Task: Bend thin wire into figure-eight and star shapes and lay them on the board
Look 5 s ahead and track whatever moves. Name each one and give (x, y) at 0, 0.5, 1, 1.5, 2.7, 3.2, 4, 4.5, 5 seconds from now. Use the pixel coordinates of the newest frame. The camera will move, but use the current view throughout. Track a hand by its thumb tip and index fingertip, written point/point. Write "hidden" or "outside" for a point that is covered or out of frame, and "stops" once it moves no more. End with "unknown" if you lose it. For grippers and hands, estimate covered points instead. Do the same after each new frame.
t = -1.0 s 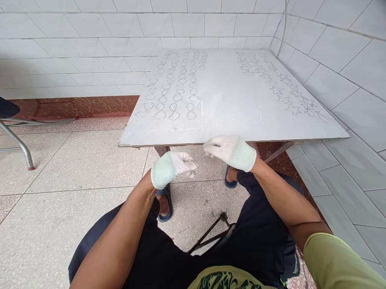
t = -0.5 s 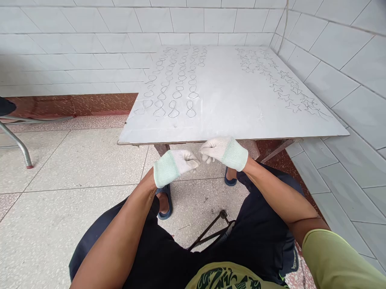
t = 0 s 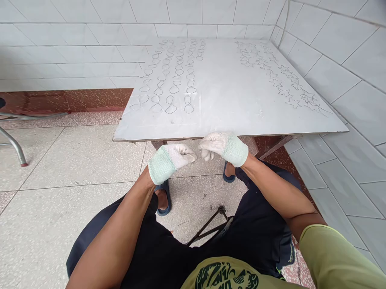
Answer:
thin wire star: (197, 150) (196, 148) (195, 143) (196, 139) (195, 152) (198, 157) (199, 149) (199, 148) (199, 137)
right hand: (196, 147)/(201, 152) (196, 144)/(198, 149) (198, 141)/(201, 148) (198, 137)/(201, 144) (192, 146)/(192, 151) (196, 154)/(202, 157) (198, 142)/(203, 151) (196, 144)/(203, 155) (203, 137)/(206, 146)

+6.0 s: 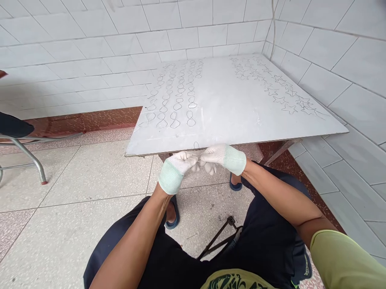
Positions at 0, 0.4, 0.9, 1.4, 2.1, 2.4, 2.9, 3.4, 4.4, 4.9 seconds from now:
right hand: (193, 158)/(202, 166) (197, 160)/(203, 169) (196, 150)/(200, 162) (196, 155)/(202, 167) (200, 160)/(211, 167) (196, 153)/(204, 165) (199, 151)/(203, 156) (204, 150)/(206, 157) (201, 164)/(207, 172) (205, 163)/(210, 171)

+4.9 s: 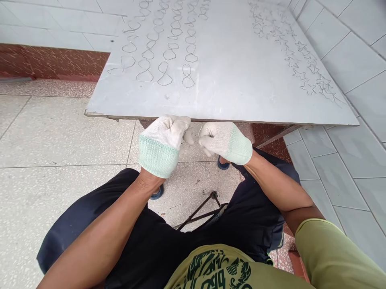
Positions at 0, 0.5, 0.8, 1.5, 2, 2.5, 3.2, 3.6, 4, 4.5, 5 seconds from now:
thin wire star: (195, 130) (196, 128) (194, 123) (196, 119) (195, 118) (191, 113) (195, 118) (193, 121) (190, 137) (191, 134) (188, 132)
left hand: (188, 117)/(191, 132) (190, 125)/(192, 132) (199, 143)/(194, 146) (201, 133)/(195, 148) (197, 131)/(193, 136) (192, 129)/(188, 137) (197, 134)/(190, 139) unknown
right hand: (202, 140)/(208, 149) (194, 135)/(201, 145) (196, 130)/(202, 142) (201, 128)/(204, 137) (199, 127)/(201, 138) (205, 114)/(199, 125) (197, 128)/(200, 136) (195, 131)/(197, 140) (194, 140)/(190, 149) (193, 137)/(196, 146) (192, 137)/(189, 140)

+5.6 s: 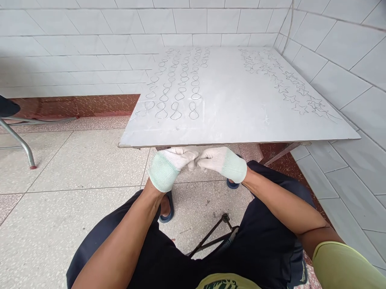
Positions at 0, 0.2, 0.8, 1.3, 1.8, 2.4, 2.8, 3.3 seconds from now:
thin wire star: (198, 158) (199, 161) (196, 154) (186, 196) (188, 225) (218, 200) (208, 194) (203, 185)
left hand: (196, 154)/(191, 168) (199, 157)/(191, 170) (192, 152)/(189, 160) (182, 194)/(174, 208) (179, 228)/(174, 227) (221, 205)/(211, 213) (210, 190)/(203, 191) (201, 178)/(200, 174)
right hand: (198, 163)/(197, 169) (197, 168)/(200, 170) (198, 158)/(201, 170) (186, 200)/(196, 210) (194, 217)/(194, 230) (218, 198)/(225, 215) (211, 196)/(217, 208) (207, 188)/(211, 196)

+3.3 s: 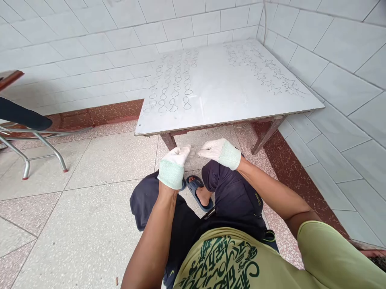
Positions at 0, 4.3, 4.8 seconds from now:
thin wire piece: hidden (193, 66) (218, 88)
left hand: (191, 144)/(193, 147) (179, 169)/(182, 170) (181, 171)/(183, 172)
right hand: (197, 153)/(201, 159) (190, 77)/(194, 73) (214, 106)/(215, 99)

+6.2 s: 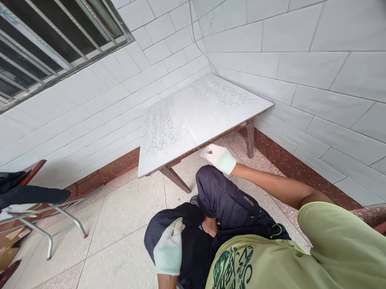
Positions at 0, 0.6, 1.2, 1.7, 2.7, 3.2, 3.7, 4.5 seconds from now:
thin wire piece: (201, 151) (186, 186) (180, 197) (178, 213) (177, 206) (190, 207) (187, 207) (194, 204)
left hand: (178, 222)/(183, 218) (181, 192)/(183, 186) (153, 204)/(155, 197) (131, 227)/(130, 222) (187, 223)/(189, 206) (186, 208)/(190, 205) (184, 205)/(189, 208) (193, 204)/(195, 208)
right hand: (203, 152)/(203, 156) (179, 184)/(191, 185) (186, 195)/(198, 195) (194, 212)/(198, 212) (185, 192)/(192, 196) (183, 211)/(195, 213) (200, 200)/(198, 200) (200, 210)/(205, 213)

